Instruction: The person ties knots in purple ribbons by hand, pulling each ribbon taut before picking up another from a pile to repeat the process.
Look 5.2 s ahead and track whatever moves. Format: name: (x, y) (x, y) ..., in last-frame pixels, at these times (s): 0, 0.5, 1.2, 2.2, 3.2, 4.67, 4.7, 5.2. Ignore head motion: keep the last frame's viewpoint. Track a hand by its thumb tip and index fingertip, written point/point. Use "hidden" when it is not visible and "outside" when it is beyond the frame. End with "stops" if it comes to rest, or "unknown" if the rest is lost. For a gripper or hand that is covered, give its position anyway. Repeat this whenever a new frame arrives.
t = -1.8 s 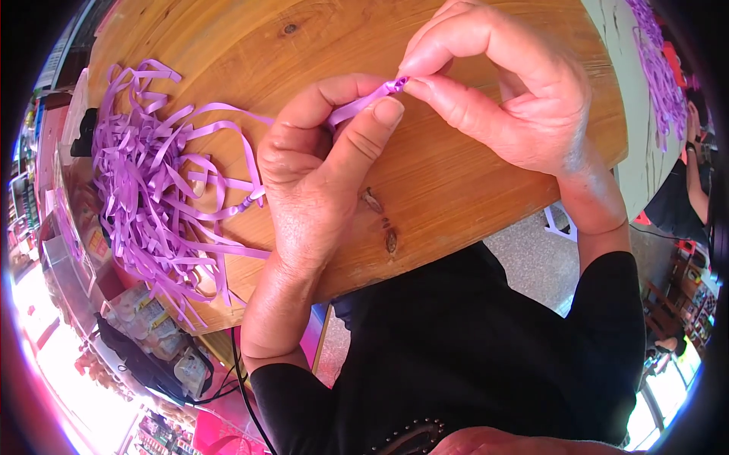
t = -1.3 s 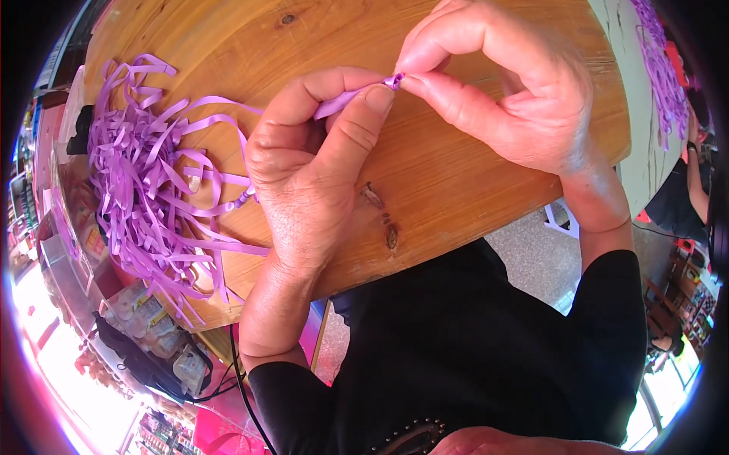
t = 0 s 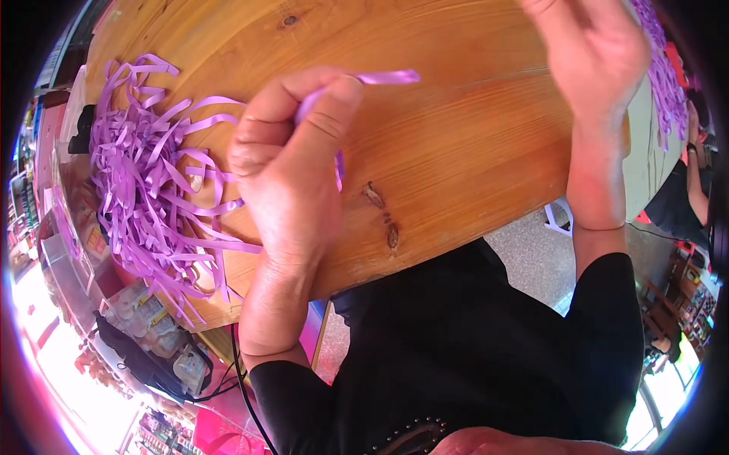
purple satin ribbon with clasp: (367, 78) (367, 84) (365, 85) (357, 84) (363, 60) (380, 102) (391, 95) (380, 86)
left hand: (332, 81)/(335, 67) (358, 89)/(353, 73) (339, 88)/(335, 79) (334, 90)/(327, 75) (369, 95)/(364, 73) (385, 114)/(382, 105) (385, 109)/(383, 100) (376, 102)/(375, 84)
right hand: outside (448, 57)/(427, 6) (410, 62)/(398, 55) (406, 83)/(393, 76) (402, 87)/(358, 62) (405, 92)/(401, 52) (415, 93)/(409, 49) (413, 81)/(403, 84)

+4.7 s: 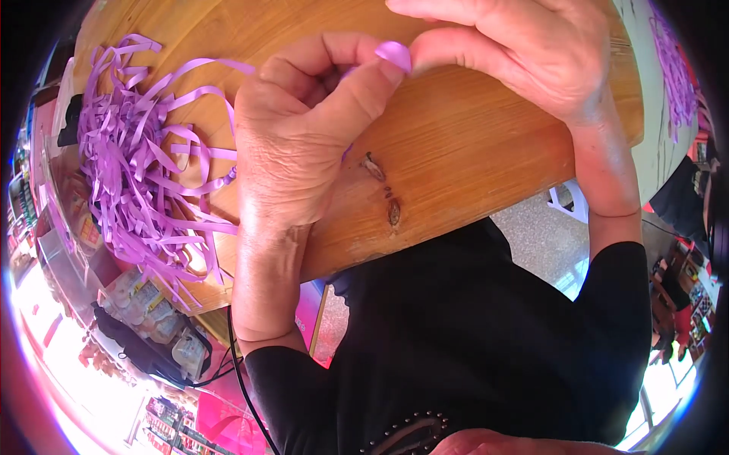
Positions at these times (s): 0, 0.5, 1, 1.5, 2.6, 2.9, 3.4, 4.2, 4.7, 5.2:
purple satin ribbon with clasp: (392, 55) (378, 45) (375, 35) (392, 46) (349, 81) (325, 84) (357, 46) outside (268, 39) (325, 39)
left hand: (384, 72)/(382, 63) (374, 62)/(373, 43) (356, 51)/(367, 30) (384, 63)/(377, 36) (397, 71)/(392, 48) (375, 69)/(372, 57) (340, 58)/(333, 53) (214, 36)/(250, 1) (33, 253)/(27, 239) (235, 50)/(171, 12)
right hand: (420, 51)/outside (417, 37)/(406, 41) (436, 38)/(409, 5) (448, 46)/(444, 27) (468, 42)/outside (453, 41)/(445, 17) (467, 23)/outside (387, 91)/outside (485, 14)/outside (497, 20)/(453, 1)

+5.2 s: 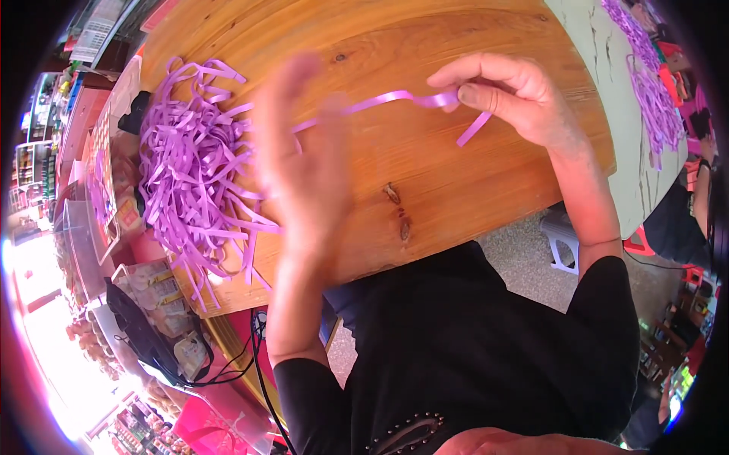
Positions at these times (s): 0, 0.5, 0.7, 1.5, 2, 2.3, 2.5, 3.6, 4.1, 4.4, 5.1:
purple satin ribbon with clasp: (370, 104) (407, 113) (417, 115) (448, 114) (446, 124) (449, 131) (444, 109) (435, 123) stops
left hand: (323, 99)/(293, 64) (367, 112)/(365, 97) (423, 111)/(414, 73) (437, 127)/(437, 115) (433, 128)/(436, 117) (443, 127)/(439, 112) (438, 125)/(438, 112) (436, 121)/(438, 117) (433, 122)/(430, 118) (429, 118)/(428, 116) (429, 125)/(426, 111)
right hand: (463, 93)/(439, 84) (482, 105)/(470, 90) (457, 106)/(443, 89) (489, 137)/(479, 91) (481, 132)/(475, 118) (467, 152)/(454, 132) (462, 131)/(445, 111) (456, 119)/(448, 103) (460, 103)/(453, 87) (453, 119)/(453, 105) (459, 119)/(457, 126)

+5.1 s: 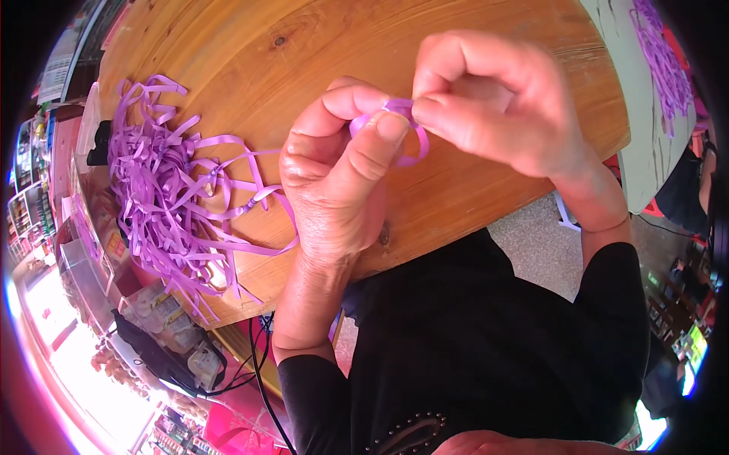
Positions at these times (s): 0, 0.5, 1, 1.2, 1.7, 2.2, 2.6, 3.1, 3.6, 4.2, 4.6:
purple satin ribbon with clasp: (399, 109) (401, 109) (395, 106) (399, 108) (412, 113) (402, 113) (409, 111) (400, 106) (386, 104) (364, 104) (295, 118)
left hand: (389, 118)/(383, 98) (389, 129)/(394, 106) (393, 127)/(382, 104) (398, 128)/(386, 107) (421, 133)/(410, 102) (421, 137)/(405, 100) (406, 130)/(398, 109) (394, 122)/(393, 115) (366, 116)/(364, 109) (330, 148)/(313, 130) (244, 188)/(227, 170)
right hand: (431, 106)/(431, 113) (423, 94)/(414, 103) (432, 105)/(423, 90) (436, 111)/(423, 99) (468, 95)/(469, 83) (456, 78)/(443, 41) (441, 85)/(418, 25) (452, 98)/(442, 69) (438, 92)/(430, 66) outside unknown

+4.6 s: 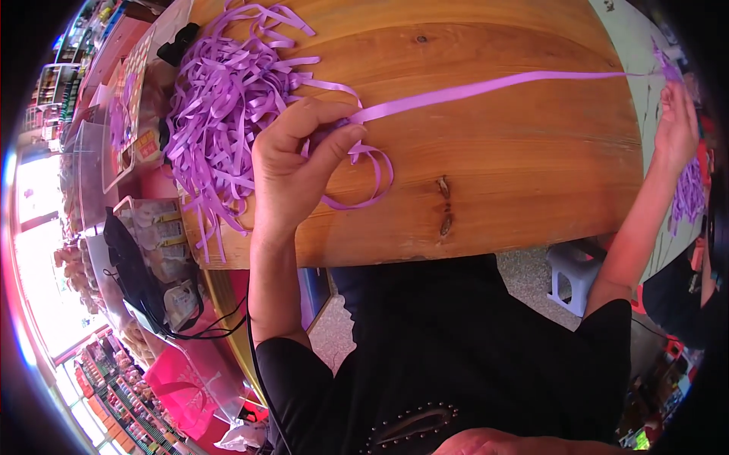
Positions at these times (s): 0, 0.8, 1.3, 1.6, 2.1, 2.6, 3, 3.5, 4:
purple satin ribbon with clasp: (410, 104) (437, 165) (445, 149) (465, 97) (426, 97) (412, 109) (407, 176) (418, 155) (423, 138)
left hand: (362, 133)/(356, 110) (425, 162)/(426, 114) (381, 171)/(383, 167) (234, 172)/(234, 167) (188, 192)/(188, 182) (155, 184)/(181, 172) (296, 161)/(300, 140) (389, 181)/(407, 176) (406, 175)/(429, 172)
right hand: (674, 86)/(671, 77) (450, 187)/(440, 156) (512, 143)/(510, 137) (611, 104)/(612, 97) (655, 107)/(654, 95) (649, 106)/(644, 92) (587, 88)/(585, 61) (463, 155)/(430, 141) (444, 162)/(435, 157)

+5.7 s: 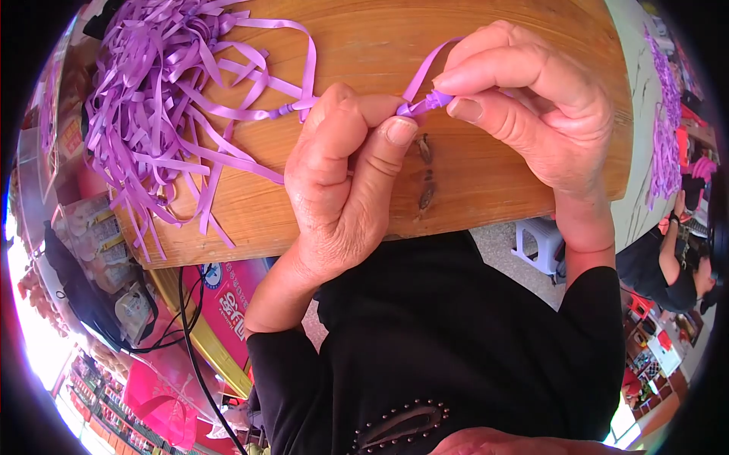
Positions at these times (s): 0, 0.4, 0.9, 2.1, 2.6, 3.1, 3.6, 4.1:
left hand: (407, 122)/(406, 117) (419, 132)/(420, 122) (415, 132)/(415, 119) (387, 125)/(406, 122) (404, 131)/(418, 126) (410, 138)/(416, 130) (409, 140)/(408, 122) (412, 139)/(414, 130)
right hand: (458, 113)/(450, 85) (456, 102)/(450, 84) (446, 126)/(445, 110) (462, 122)/(455, 106) (451, 122)/(443, 102) (447, 126)/(436, 110) (460, 118)/(441, 102) (449, 127)/(439, 111)

